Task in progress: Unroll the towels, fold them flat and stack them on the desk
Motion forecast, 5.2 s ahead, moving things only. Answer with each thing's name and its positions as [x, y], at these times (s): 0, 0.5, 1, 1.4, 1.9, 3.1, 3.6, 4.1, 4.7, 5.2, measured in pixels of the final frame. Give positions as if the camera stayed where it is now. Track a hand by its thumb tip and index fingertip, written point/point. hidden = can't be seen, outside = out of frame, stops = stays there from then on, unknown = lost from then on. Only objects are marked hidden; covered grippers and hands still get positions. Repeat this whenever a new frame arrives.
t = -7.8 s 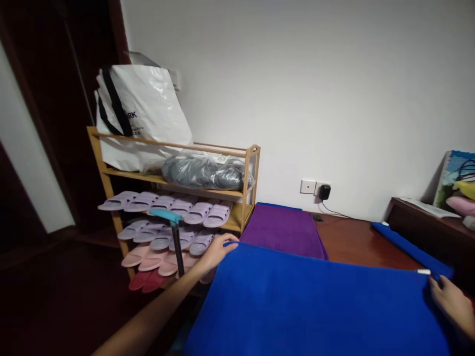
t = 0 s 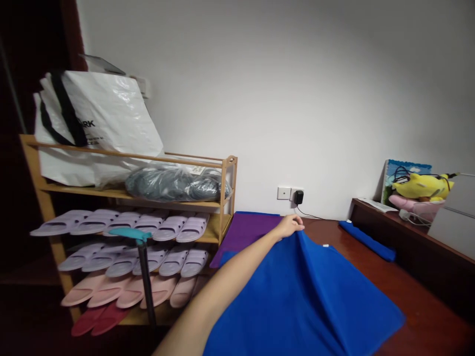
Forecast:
blue towel: [304, 297] [326, 254] [300, 247] [290, 248] [288, 253] [286, 265] [274, 324] [266, 304] [263, 283] [260, 289]
left hand: [306, 225]/[304, 225] [280, 196]/[278, 188] [247, 184]/[247, 186] [239, 184]/[237, 193] [231, 180]/[224, 191] [209, 184]/[202, 198] [187, 214]/[175, 234] [231, 233]/[224, 243] [234, 239]/[233, 235] [247, 243]/[250, 237]

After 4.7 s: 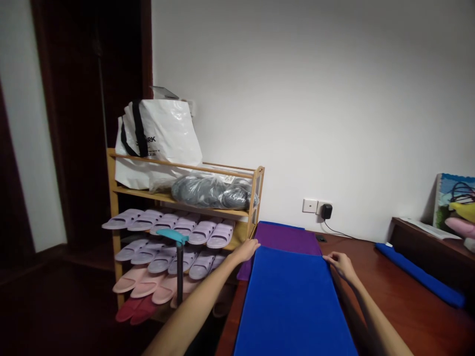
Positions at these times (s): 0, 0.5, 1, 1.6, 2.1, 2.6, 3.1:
blue towel: [291, 305] [288, 311] [292, 328] [295, 328] [290, 327] [291, 329] [295, 355]
purple-topped towel stack: [286, 239] [286, 239] [286, 239] [286, 239] [286, 239] [288, 245] [292, 267]
left hand: [260, 250]/[260, 246] [275, 256]/[277, 251] [286, 277]/[284, 258] outside/[260, 333] [278, 274]/[276, 257] [278, 279]/[276, 261] [277, 313]/[276, 285]
right hand: [323, 256]/[329, 262] [307, 259]/[308, 254] [299, 276]/[300, 261] [303, 293]/[302, 273] [301, 277]/[303, 262] [302, 280]/[304, 264] [310, 316]/[311, 289]

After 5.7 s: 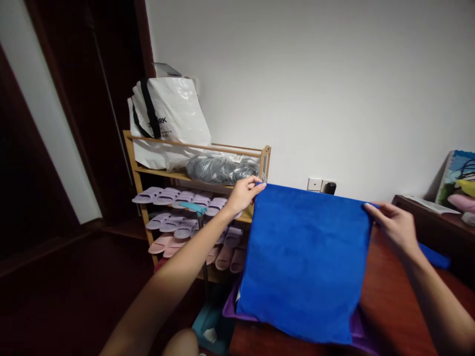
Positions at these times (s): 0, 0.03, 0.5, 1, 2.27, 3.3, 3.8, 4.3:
blue towel: [306, 262] [303, 262] [294, 263] [292, 265] [292, 266] stops
left hand: [268, 185]/[263, 188] [269, 187]/[263, 190] [269, 201]/[267, 201] [271, 210]/[269, 206] [274, 302]/[285, 273] [270, 299]/[281, 274] stops

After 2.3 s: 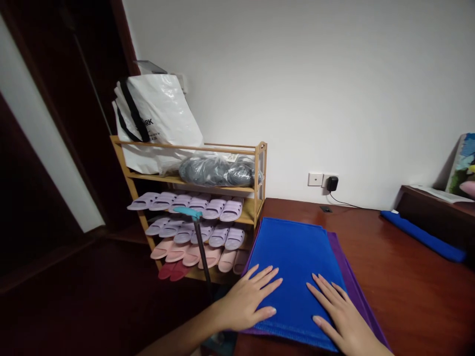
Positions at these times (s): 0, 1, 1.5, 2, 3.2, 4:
blue towel: [293, 272] [295, 273] [296, 274] [295, 274] [295, 272] [291, 244]
purple-topped towel stack: [345, 275] [345, 275] [345, 275] [345, 275] [346, 271] [334, 245]
left hand: [275, 313]/[285, 280] [271, 309]/[282, 281] [271, 309]/[282, 283] [273, 307]/[283, 283] [277, 312]/[287, 283] [288, 270]/[289, 251]

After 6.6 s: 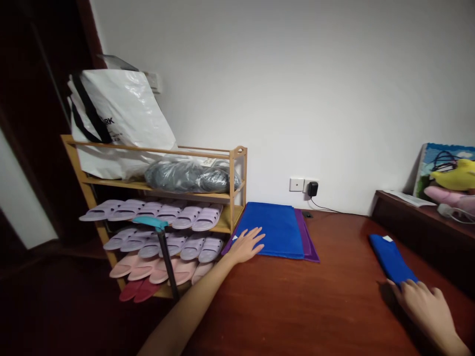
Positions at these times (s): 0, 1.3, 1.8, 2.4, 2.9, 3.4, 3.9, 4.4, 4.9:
blue towel: hidden [314, 310] [330, 328] [313, 324] [310, 317] [301, 315] [309, 307] [303, 313] [307, 308]
left hand: [263, 246]/[267, 235] outside/[317, 333] outside/[315, 324] [264, 343]/[274, 327] [271, 350]/[280, 304] [234, 317]/[247, 286] [242, 286]/[247, 264] [230, 267]/[232, 256] [228, 254]/[218, 263]

